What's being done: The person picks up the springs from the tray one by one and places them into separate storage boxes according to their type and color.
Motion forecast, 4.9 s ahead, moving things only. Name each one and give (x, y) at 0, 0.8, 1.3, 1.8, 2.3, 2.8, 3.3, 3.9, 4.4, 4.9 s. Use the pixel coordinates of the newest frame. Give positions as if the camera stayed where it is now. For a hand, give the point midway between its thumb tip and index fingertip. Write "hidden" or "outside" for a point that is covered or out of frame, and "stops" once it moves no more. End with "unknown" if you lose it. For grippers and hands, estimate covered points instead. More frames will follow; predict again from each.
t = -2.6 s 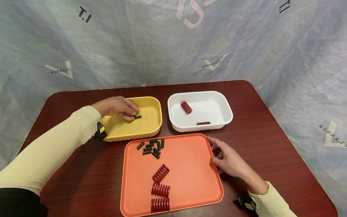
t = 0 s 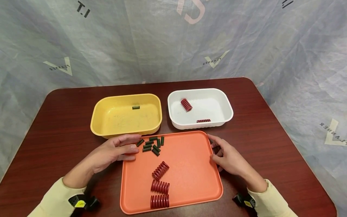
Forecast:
small green spring: (140, 143) (143, 145) (145, 146) (144, 147) (143, 148) (142, 145) (137, 136) (135, 130) (131, 123) (130, 112)
left hand: (138, 142) (143, 144) (146, 146) (145, 147) (144, 146) (143, 144) (138, 134) (135, 129) (131, 121) (130, 110)

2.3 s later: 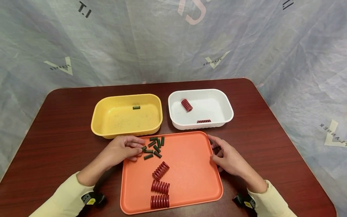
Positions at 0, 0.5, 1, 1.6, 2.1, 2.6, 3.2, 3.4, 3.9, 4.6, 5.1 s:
small green spring: (143, 148) (142, 145) (138, 136) (135, 130) (131, 123) (130, 112) (131, 108) (131, 109) (130, 109) stops
left hand: (144, 146) (144, 144) (138, 134) (136, 129) (132, 121) (130, 110) (133, 107) (133, 107) (133, 107) (135, 109) (133, 110)

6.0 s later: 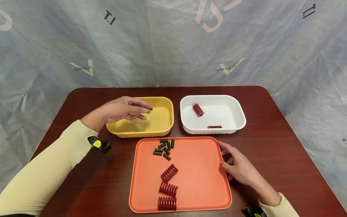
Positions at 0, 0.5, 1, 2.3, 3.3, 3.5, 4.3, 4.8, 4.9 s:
small green spring: (157, 154) (157, 154) (157, 154) (158, 154) (161, 151) (162, 150) (155, 130) (150, 117) (148, 115)
left hand: (148, 109) (155, 129) (156, 143) (160, 151) (160, 149) (160, 148) (154, 128) (147, 115) (146, 113)

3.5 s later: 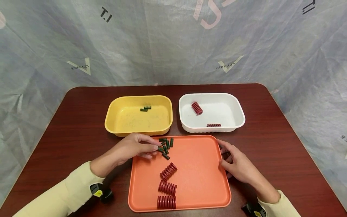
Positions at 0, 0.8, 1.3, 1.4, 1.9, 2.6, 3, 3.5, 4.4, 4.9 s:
small green spring: (160, 149) (154, 129) (148, 116) (146, 114) (142, 108) (141, 109) (141, 110) stops
left hand: (159, 147) (152, 127) (145, 114) (144, 112) (141, 106) (141, 107) (143, 107) (143, 109) (143, 107) (146, 110)

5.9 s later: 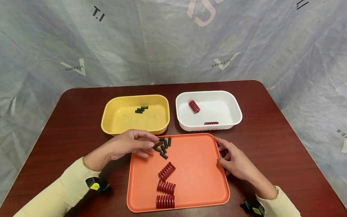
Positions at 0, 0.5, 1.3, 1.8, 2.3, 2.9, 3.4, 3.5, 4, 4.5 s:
small green spring: (157, 149) (157, 149) (157, 152) (158, 151) (157, 152) (156, 153) (157, 151) (156, 149) (153, 139) (147, 127)
left hand: (155, 143) (155, 146) (156, 147) (157, 149) (157, 150) (156, 150) (156, 149) (155, 147) (150, 137) (144, 126)

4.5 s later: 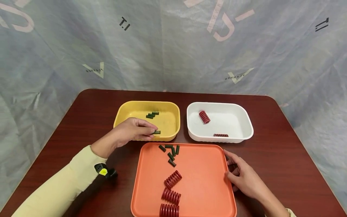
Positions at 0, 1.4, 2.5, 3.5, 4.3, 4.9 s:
small green spring: (157, 132) (151, 115) (154, 116) (154, 119) (147, 125) hidden
left hand: (155, 131) (150, 112) (154, 113) (154, 112) (155, 109) (162, 131)

